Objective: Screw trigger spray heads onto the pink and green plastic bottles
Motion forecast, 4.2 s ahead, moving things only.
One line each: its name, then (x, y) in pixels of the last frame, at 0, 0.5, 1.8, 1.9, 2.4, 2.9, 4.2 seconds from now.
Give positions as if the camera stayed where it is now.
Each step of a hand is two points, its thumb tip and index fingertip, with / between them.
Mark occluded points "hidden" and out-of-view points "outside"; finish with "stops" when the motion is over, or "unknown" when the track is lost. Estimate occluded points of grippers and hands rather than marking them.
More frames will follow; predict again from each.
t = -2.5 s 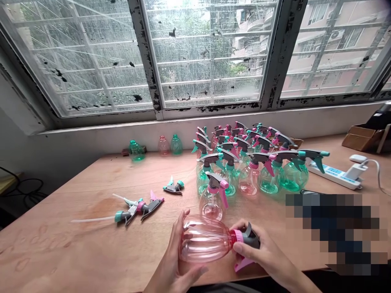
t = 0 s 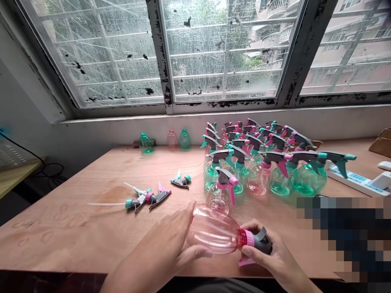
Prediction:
pink plastic bottle: (213, 230) (208, 240) (214, 236) stops
left hand: (210, 244)/(205, 212) (200, 243)/(199, 226) (196, 253)/(193, 209) (198, 256)/(193, 210) (202, 263)/(196, 212) stops
right hand: (242, 245)/(238, 237) (238, 253)/(235, 239) (242, 241)/(239, 236) (242, 240)/(240, 236) (244, 236)/(240, 232) (244, 236)/(240, 234) (246, 246)/(241, 233)

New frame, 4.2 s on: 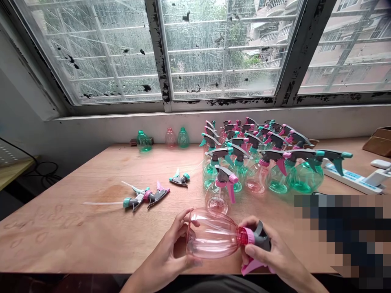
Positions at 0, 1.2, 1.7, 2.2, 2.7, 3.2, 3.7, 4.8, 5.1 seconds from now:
left hand: (201, 260)/(193, 211) (197, 254)/(191, 209) (195, 253)/(189, 208) (196, 255)/(190, 208) (197, 257)/(190, 208) (197, 255)/(191, 207) (196, 251)/(190, 207) (196, 257)/(190, 208) (197, 262)/(188, 206)

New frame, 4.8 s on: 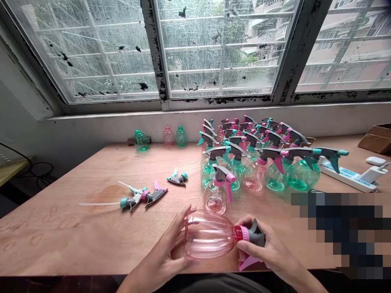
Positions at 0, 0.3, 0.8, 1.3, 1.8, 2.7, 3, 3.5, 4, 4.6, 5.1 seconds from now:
pink plastic bottle: (209, 235) (208, 235) (208, 236) (210, 237) (209, 237) (211, 240) (210, 242) (210, 243) (210, 244) (210, 248) (204, 263)
pink and grey trigger spray head: (253, 237) (252, 238) (252, 238) (254, 237) (253, 238) (254, 237) (254, 238) (254, 239) (254, 242) (257, 246) (258, 252)
left hand: (193, 256)/(187, 207) (195, 261)/(185, 206) (194, 263)/(186, 207) (194, 269)/(186, 209) (194, 269)/(187, 210) (192, 263)/(189, 212) (193, 280)/(188, 211) (194, 273)/(189, 213) (196, 274)/(192, 213) (191, 286)/(188, 212) outside/(197, 232)
right hand: (238, 241)/(238, 233) (237, 244)/(236, 236) (238, 243)/(238, 234) (238, 243)/(238, 234) (238, 243)/(237, 234) (239, 243)/(239, 236) (239, 244)/(239, 238) (240, 244)/(238, 238) (239, 245)/(238, 245) (240, 259)/(239, 249) unknown

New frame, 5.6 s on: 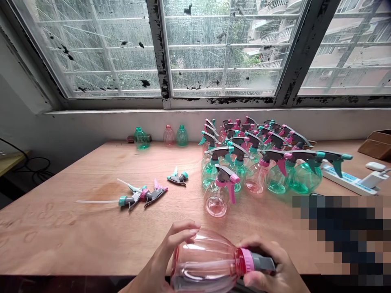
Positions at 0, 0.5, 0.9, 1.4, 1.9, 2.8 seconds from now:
pink plastic bottle: (205, 260) (229, 223) (246, 197) (244, 197) (246, 202) (246, 202)
pink and grey trigger spray head: (259, 262) (260, 202) (261, 168) (258, 173) (264, 178) (264, 178)
left hand: outside/(195, 235) (198, 273)/(199, 221) (196, 268)/(201, 224) (171, 223)/(173, 204) (124, 145)/(118, 138) (147, 133)/(143, 129)

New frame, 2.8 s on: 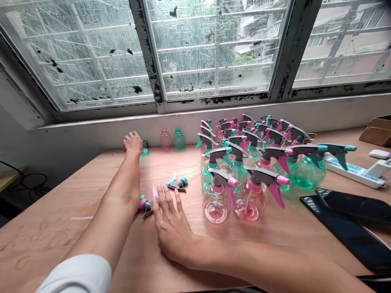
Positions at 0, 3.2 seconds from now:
green plastic bottle: (142, 149) (137, 244)
teal and grey trigger spray head: (177, 185) (294, 189)
left hand: (143, 140)/(139, 136) (165, 272)/(164, 195)
right hand: (159, 223)/(154, 194) (311, 210)/(299, 185)

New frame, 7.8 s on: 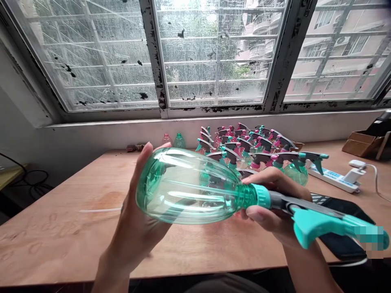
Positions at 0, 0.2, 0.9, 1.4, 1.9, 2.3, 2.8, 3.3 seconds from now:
teal and grey trigger spray head: (312, 216) (311, 215) (313, 217) (297, 207) (288, 192) (293, 197) (293, 203) (303, 204)
left hand: (192, 209)/(152, 145) (200, 217)/(173, 154) (198, 225)/(158, 150) (200, 236)/(157, 148) (196, 213)/(156, 146) (199, 217)/(162, 146) (193, 213)/(152, 147) (196, 219)/(156, 147)
right hand: (240, 211)/(245, 188) (246, 211)/(245, 186) (250, 210)/(244, 185) (242, 203)/(241, 181) (243, 198)/(238, 180) (245, 203)/(240, 181) (241, 205)/(240, 182) (249, 207)/(244, 182)

